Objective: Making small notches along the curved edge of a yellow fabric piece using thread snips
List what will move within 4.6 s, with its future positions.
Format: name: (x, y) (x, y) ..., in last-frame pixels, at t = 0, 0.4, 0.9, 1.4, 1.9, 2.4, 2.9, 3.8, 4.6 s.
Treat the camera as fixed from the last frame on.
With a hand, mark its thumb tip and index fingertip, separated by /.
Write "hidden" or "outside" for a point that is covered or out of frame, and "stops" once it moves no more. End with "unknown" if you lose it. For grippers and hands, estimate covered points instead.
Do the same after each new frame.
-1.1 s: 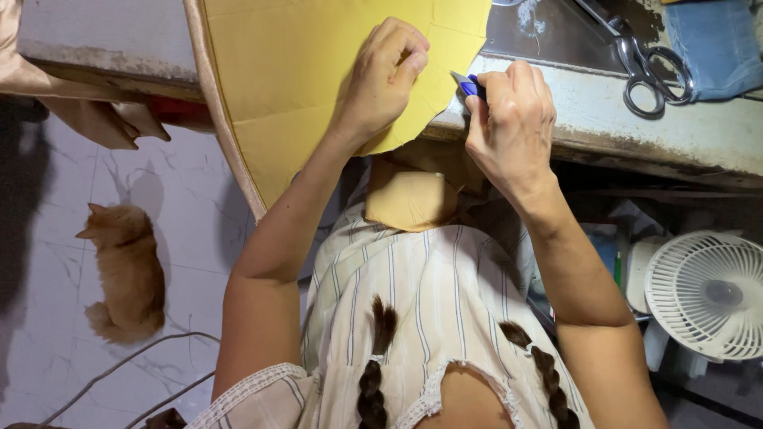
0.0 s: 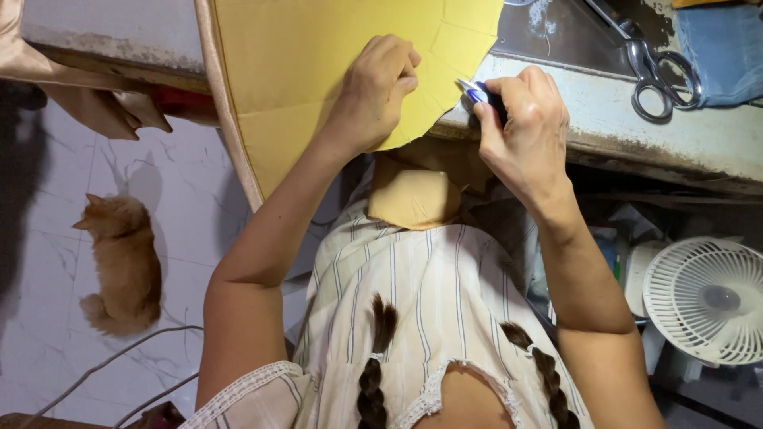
yellow fabric piece with satin trim: (320, 69) (318, 48) (323, 39) (326, 43) (325, 43) (336, 50) (333, 48) (326, 42) (338, 57)
blue thread snips: (479, 95) (487, 90) (433, 41) (471, 49) (502, 35) (556, 67) (476, 73) (422, 54) (568, 83)
left hand: (402, 78)/(398, 85) (407, 16)/(408, 22) (418, 8)/(414, 19) (420, 8)/(418, 16) (425, 13)/(424, 21) (485, 144)/(483, 143) (417, 54)/(413, 56) (403, 16)/(397, 27) (365, 88)/(383, 103)
right hand: (484, 104)/(492, 92) (487, 99)/(497, 81) (449, 55)/(461, 53) (463, 52)/(485, 49) (506, 37)/(518, 37) (551, 70)/(570, 45) (478, 85)/(484, 59) (434, 63)/(447, 57) (565, 80)/(578, 61)

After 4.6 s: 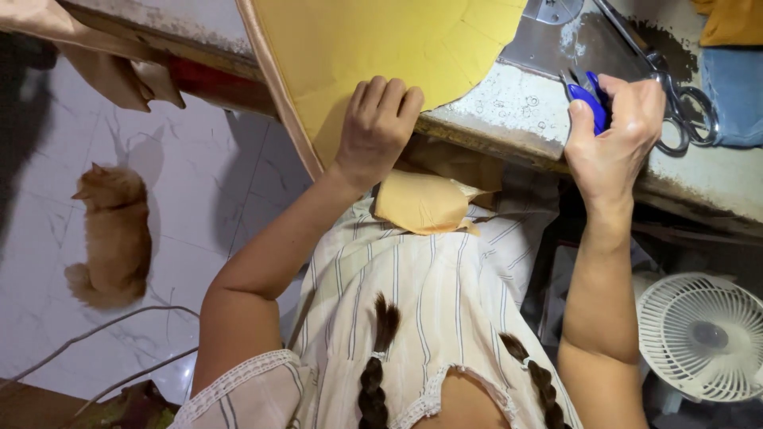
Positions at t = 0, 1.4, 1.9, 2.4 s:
yellow fabric piece with satin trim: (364, 50) (371, 22) (381, 46) hidden
left hand: (386, 85)/(403, 101) (103, 51)/(112, 45) (139, 48)/(145, 31) unknown
right hand: (585, 100)/(600, 84) (480, 84)/(462, 32) (458, 98)/(428, 45) (403, 87)/(397, 23)

